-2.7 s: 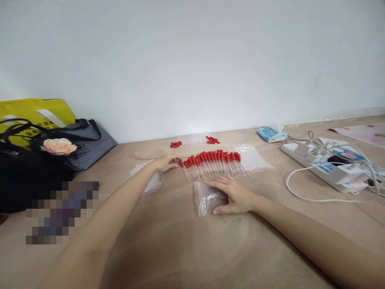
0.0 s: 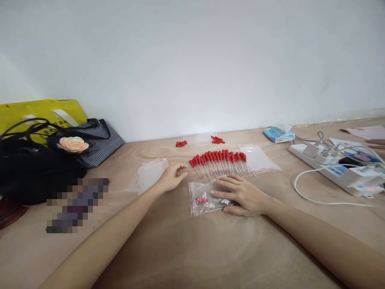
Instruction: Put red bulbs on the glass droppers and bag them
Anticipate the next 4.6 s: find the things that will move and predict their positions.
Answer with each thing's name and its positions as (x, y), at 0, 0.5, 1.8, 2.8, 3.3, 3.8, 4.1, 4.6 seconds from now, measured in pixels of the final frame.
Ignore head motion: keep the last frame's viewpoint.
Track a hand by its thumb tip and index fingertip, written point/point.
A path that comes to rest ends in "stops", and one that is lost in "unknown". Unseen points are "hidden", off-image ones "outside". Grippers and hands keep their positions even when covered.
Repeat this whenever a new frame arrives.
clear zip bag: (209, 197) (210, 198) (210, 197) (219, 197) (203, 193) (207, 194) (207, 196) (205, 196)
glass dropper with red bulb: (210, 201) (210, 201) (210, 201) (219, 202) (199, 200) (205, 203) stops
glass dropper with red bulb: (196, 169) (195, 170) (173, 193) (215, 198) (199, 195) (204, 198) stops
left hand: (186, 174)/(187, 169) (191, 166)/(187, 163) (161, 194)/(163, 191) (208, 207)/(205, 185) (185, 201)/(186, 183) (188, 201)/(188, 181) (188, 204)/(189, 183) (196, 159)/(195, 159)
right hand: (225, 213)/(212, 195) (225, 212)/(211, 193) (226, 213)/(212, 192) (224, 212)/(211, 190) stops

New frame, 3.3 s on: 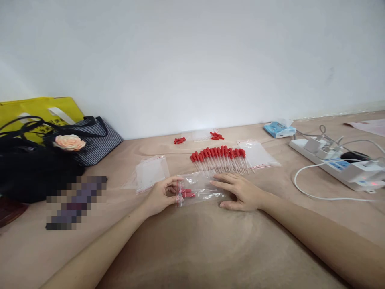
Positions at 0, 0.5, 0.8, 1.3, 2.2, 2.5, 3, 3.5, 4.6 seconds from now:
glass dropper with red bulb: (197, 197) (202, 200) stops
glass dropper with red bulb: (196, 192) (201, 195) stops
glass dropper with red bulb: (196, 165) (196, 165) (196, 165) (196, 164) (158, 180) (162, 182) (185, 189) (196, 188) (204, 186)
left hand: (183, 198)/(184, 181) (185, 198)/(186, 178) (186, 201)/(187, 180) (194, 156)/(194, 156) (147, 170)/(144, 174) (153, 175)/(149, 178) (175, 191)/(172, 189) (185, 188)/(182, 183) (196, 154)/(193, 156)

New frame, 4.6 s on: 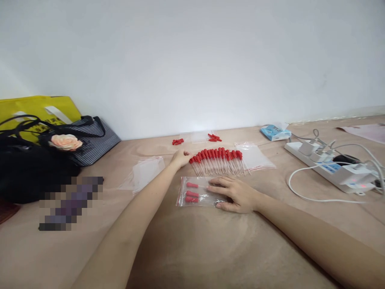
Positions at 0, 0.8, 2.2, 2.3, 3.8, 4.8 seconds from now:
glass dropper with red bulb: (200, 200) (200, 200) (200, 200) (200, 200) (208, 202) hidden
glass dropper with red bulb: (200, 195) (200, 195) (200, 195) (200, 195) (208, 197) hidden
glass dropper with red bulb: (194, 166) (165, 176) (194, 191) (195, 191) (206, 193) hidden
left hand: (194, 156)/(191, 157) (156, 165)/(152, 167) (184, 191)/(182, 189) (184, 191)/(182, 190) (189, 205)/(194, 195) (187, 199)/(191, 196)

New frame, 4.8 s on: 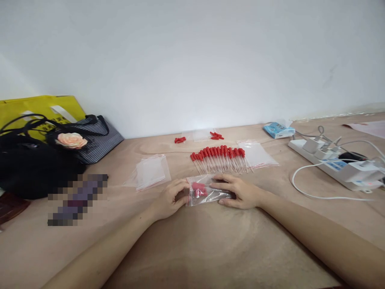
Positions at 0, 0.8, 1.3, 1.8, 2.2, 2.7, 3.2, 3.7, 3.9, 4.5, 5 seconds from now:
clear zip bag: (208, 190) (208, 191) (207, 191) (207, 191) (207, 191) (207, 191) (207, 191) (208, 188) (209, 192) (185, 200) (176, 173)
glass dropper with red bulb: hidden (207, 200) (207, 200) (207, 200) (207, 200) (207, 200) (207, 200) (207, 199) (208, 201) (187, 210) hidden
glass dropper with red bulb: hidden (208, 196) (207, 195) (207, 195) (207, 195) (207, 195) (207, 195) (207, 194) (208, 196) (186, 205) hidden
glass dropper with red bulb: hidden (207, 187) (207, 185) (207, 185) (207, 185) (207, 185) (207, 185) (207, 186) (207, 188) (184, 195) hidden
glass dropper with red bulb: hidden (207, 192) (207, 191) (207, 191) (207, 191) (207, 191) (207, 191) (207, 190) (208, 192) (185, 200) hidden
glass dropper with red bulb: (196, 164) (196, 164) (196, 164) (192, 164) (166, 177) (174, 178) (195, 184) (201, 180) (203, 182) (182, 188) hidden
left hand: (189, 195)/(193, 192) (190, 198)/(194, 192) (187, 165)/(185, 163) (192, 151)/(188, 156) (158, 165)/(156, 165) (164, 174)/(160, 174) (186, 186)/(184, 182) (189, 180)/(197, 174) (190, 182)/(195, 181) (169, 191)/(175, 185) (164, 176)/(168, 170)

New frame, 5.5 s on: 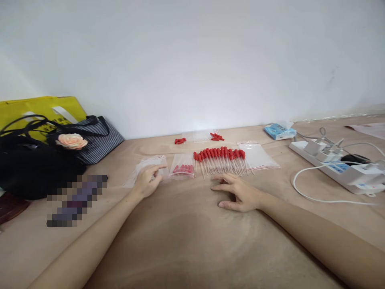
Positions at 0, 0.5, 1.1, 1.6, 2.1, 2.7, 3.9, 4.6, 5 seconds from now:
clear zip bag: (153, 169) (151, 169) (214, 208) (214, 199) (215, 200) (211, 197) stops
glass dropper with red bulb: hidden hidden hidden hidden (200, 165) (200, 165) (203, 166) (173, 183) (192, 193)
left hand: (163, 174)/(166, 167) (148, 172)/(152, 167) (207, 203)/(212, 208) (196, 206)/(205, 202) (198, 208)/(203, 202) (187, 185)/(191, 166) (202, 159)/(202, 158) (169, 177)/(164, 170) (187, 194)/(183, 189)
right hand: (222, 209)/(211, 190) (222, 210)/(210, 190) (224, 225)/(206, 190) (222, 220)/(208, 188) (224, 217)/(211, 187) (224, 203)/(213, 183) (223, 204)/(213, 186) stops

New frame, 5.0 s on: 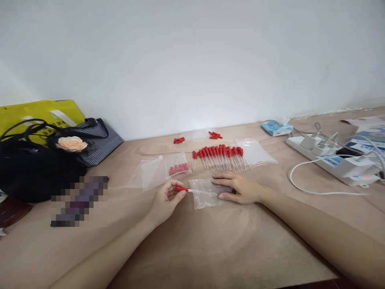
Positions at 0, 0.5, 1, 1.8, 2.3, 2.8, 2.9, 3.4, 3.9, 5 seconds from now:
glass dropper with red bulb: (191, 190) (194, 190) (204, 192) (208, 189) stops
glass dropper with red bulb: (194, 161) (194, 161) (194, 161) (194, 161) (194, 161) (196, 164) (196, 164) (169, 178) (173, 180) (202, 187)
left hand: (187, 192)/(183, 187) (187, 193)/(186, 191) (197, 197)/(192, 191) (195, 203)/(195, 200) (196, 160)/(194, 157) (201, 159)/(196, 154) (202, 158)/(196, 154) (163, 167)/(159, 165) (167, 174)/(161, 175) (196, 190)/(190, 189)
right hand: (222, 200)/(212, 183) (221, 207)/(210, 181) (218, 207)/(209, 183) (227, 207)/(214, 179) stops

